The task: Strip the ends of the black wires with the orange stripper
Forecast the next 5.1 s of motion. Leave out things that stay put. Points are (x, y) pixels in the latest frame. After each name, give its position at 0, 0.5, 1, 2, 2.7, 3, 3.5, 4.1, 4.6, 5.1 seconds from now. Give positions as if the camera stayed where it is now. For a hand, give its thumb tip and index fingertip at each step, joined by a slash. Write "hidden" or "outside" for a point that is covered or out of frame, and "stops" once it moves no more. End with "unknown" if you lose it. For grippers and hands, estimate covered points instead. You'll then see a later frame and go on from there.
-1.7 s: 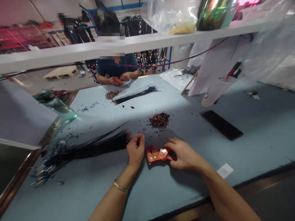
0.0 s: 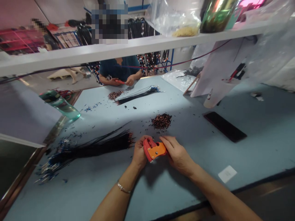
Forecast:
orange and red wire stripper: (160, 150) (161, 148) (162, 148) (163, 146) (163, 146) (163, 146) (161, 143) (167, 134) (181, 129) (181, 128)
left hand: (147, 143)/(145, 142) (151, 146)/(150, 147) (152, 147)/(151, 146) (153, 147)/(153, 148) (152, 148)/(152, 153) (153, 148)/(153, 155) (152, 143)/(154, 147) (140, 137)/(143, 140) (144, 144)/(146, 143) (144, 144)/(145, 140)
right hand: (162, 149)/(152, 138) (163, 149)/(153, 137) (162, 147)/(154, 139) (162, 147)/(155, 140) (161, 145)/(155, 141) (160, 145)/(157, 143) (160, 143)/(159, 144) (162, 136)/(160, 131) (168, 134)/(168, 131) (168, 134)/(167, 132)

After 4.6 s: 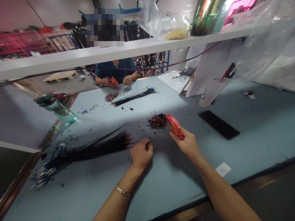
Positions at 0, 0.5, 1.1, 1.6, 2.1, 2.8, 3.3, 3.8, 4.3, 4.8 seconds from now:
orange and red wire stripper: (177, 128) (176, 128) (175, 128) (174, 129) (173, 130) (168, 135) (164, 140) (162, 145) stops
left hand: (142, 145)/(144, 144) (142, 145)/(143, 140) (141, 143)/(140, 139) (140, 143)/(138, 132) (141, 142)/(138, 132) (139, 138)/(142, 136) (138, 138)/(140, 140) (139, 138)/(141, 140) (140, 139)/(142, 143) (141, 139)/(143, 144)
right hand: (165, 133)/(164, 131) (164, 134)/(164, 132) (164, 134)/(163, 133) (163, 135)/(163, 134) (163, 136)/(162, 134) (163, 149)/(155, 139) (160, 155)/(153, 147) (159, 158)/(153, 152) (159, 159)/(153, 155) (159, 160)/(153, 155)

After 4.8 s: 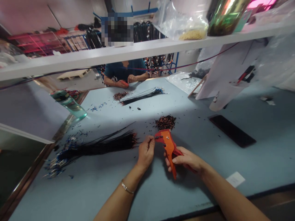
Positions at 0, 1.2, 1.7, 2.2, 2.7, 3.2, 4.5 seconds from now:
orange and red wire stripper: (170, 146) (171, 146) (170, 146) (171, 145) (172, 145) (177, 137) (165, 150)
left hand: (148, 139)/(150, 144) (148, 140)/(150, 143) (148, 139)/(150, 143) (148, 139)/(149, 143) (148, 138)/(149, 143) (148, 138)/(149, 142) (157, 147)/(154, 151)
right hand: (166, 162)/(160, 156) (163, 159)/(162, 158) (160, 156)/(164, 161) (159, 154)/(166, 161) (162, 152)/(167, 159) (167, 148)/(164, 145) (165, 153)/(159, 142)

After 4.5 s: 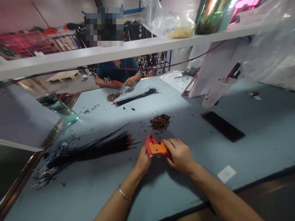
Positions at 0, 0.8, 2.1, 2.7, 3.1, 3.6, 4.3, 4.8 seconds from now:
orange and red wire stripper: (160, 149) (161, 148) (176, 131) (166, 145) stops
left hand: (151, 147)/(149, 151) (154, 150)/(153, 151) (142, 139)/(142, 140) (142, 140)/(143, 141) (143, 140)/(144, 141) stops
right hand: (161, 153)/(154, 142) (162, 152)/(159, 148) (169, 141)/(162, 138) (162, 160)/(156, 156) (162, 159)/(157, 154) (161, 159)/(157, 155) (162, 160)/(160, 156) (159, 156)/(159, 156)

